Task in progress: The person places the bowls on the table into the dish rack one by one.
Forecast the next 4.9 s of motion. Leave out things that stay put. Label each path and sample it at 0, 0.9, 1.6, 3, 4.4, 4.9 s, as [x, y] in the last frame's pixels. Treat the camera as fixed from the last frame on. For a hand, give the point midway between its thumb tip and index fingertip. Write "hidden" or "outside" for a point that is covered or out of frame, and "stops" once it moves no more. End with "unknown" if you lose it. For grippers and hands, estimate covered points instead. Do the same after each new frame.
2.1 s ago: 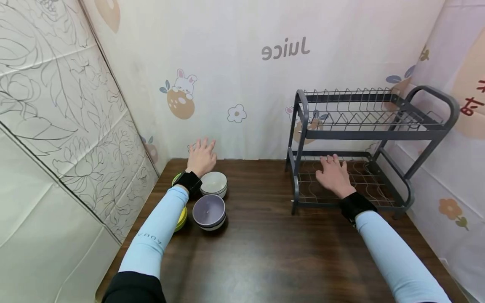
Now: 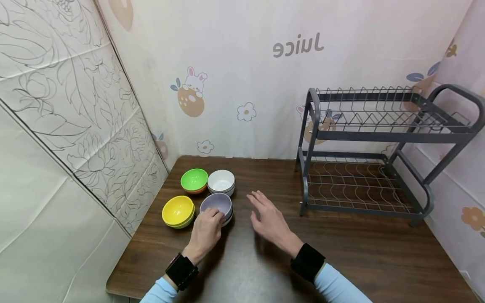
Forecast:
purple bowl: [217, 205] [241, 193] [262, 192] [295, 188] [319, 157] [319, 159]
left hand: [231, 220] [252, 209] [272, 208] [298, 201] [313, 189] [314, 188]
right hand: [257, 204] [271, 199] [279, 208] [307, 209] [337, 157] [335, 154]

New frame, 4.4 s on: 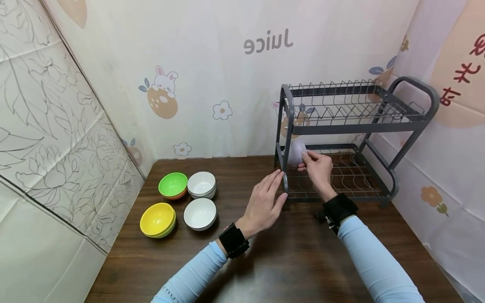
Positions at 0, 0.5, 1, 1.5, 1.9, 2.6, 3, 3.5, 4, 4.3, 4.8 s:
left hand: [292, 184] [293, 183] [292, 184] [292, 185] [295, 188] [296, 190] [295, 189] [292, 189] [280, 199] [278, 200] [254, 203]
right hand: [313, 151] [310, 148] [308, 149] [307, 148] [305, 149] [306, 149] [306, 149] [312, 154] [296, 194] [292, 196] [272, 199]

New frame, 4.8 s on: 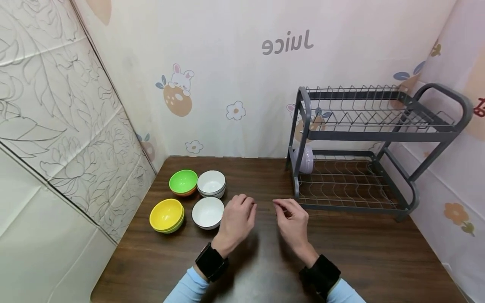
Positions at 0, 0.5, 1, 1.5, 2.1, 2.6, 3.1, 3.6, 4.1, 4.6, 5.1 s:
white bowl with dark rim: [208, 213] [208, 213] [208, 211] [209, 211] [217, 208] [230, 199] [246, 195] [260, 194] [281, 190] [295, 189] [316, 185]
left hand: [263, 207] [227, 220] [224, 226] [223, 226] [229, 224] [242, 216] [255, 213] [266, 211] [286, 208] [299, 206] [312, 191]
right hand: [281, 204] [255, 217] [250, 220] [253, 221] [264, 215] [274, 210] [287, 204] [298, 204] [294, 211] [306, 208] [331, 201]

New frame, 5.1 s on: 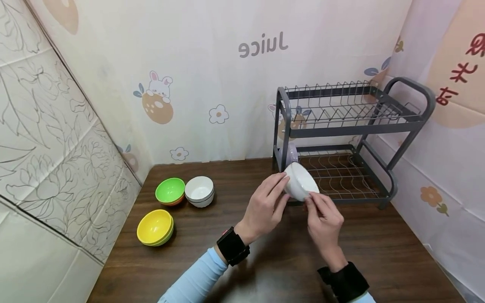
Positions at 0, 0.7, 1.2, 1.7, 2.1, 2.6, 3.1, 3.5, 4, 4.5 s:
white bowl with dark rim: [300, 182] [318, 151] [310, 153] [308, 154] stops
right hand: [316, 196] [340, 151] [329, 150] [325, 151] [325, 151] [324, 152] [322, 152] [322, 154] [318, 172] [280, 223]

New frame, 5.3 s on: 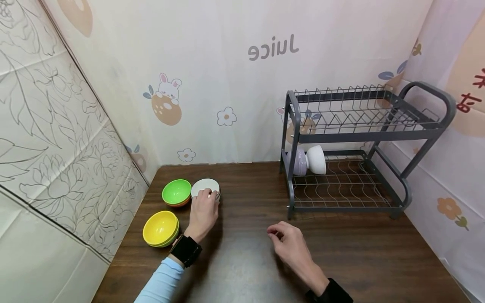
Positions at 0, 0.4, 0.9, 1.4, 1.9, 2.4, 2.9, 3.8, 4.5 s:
white ribbed bowl: [205, 189] [205, 190] [204, 190] [205, 189] [203, 187] [215, 186] [234, 196] [244, 198] [267, 193]
left hand: [224, 199] [219, 203] [214, 203] [212, 203] [207, 195] [219, 196] [236, 208] [247, 210] [270, 207]
right hand: [275, 236] [258, 229] [234, 208] [238, 208] [242, 208] [244, 199] [248, 204] [258, 212] [279, 212]

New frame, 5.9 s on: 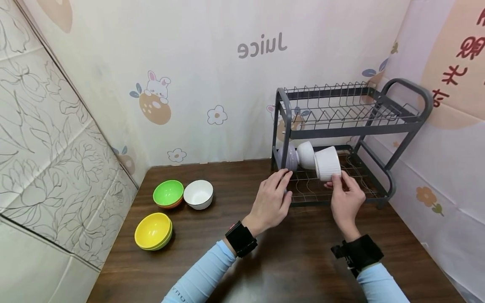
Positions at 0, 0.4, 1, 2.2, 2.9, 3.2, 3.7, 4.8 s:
white ribbed bowl: [327, 163] [332, 152] stops
left hand: [300, 182] [299, 183] [298, 185] [297, 186] [297, 186] [292, 186] [283, 201] [179, 223]
right hand: [345, 172] [351, 153] [345, 148] [347, 153] [348, 151] [336, 155] [300, 195] [249, 219]

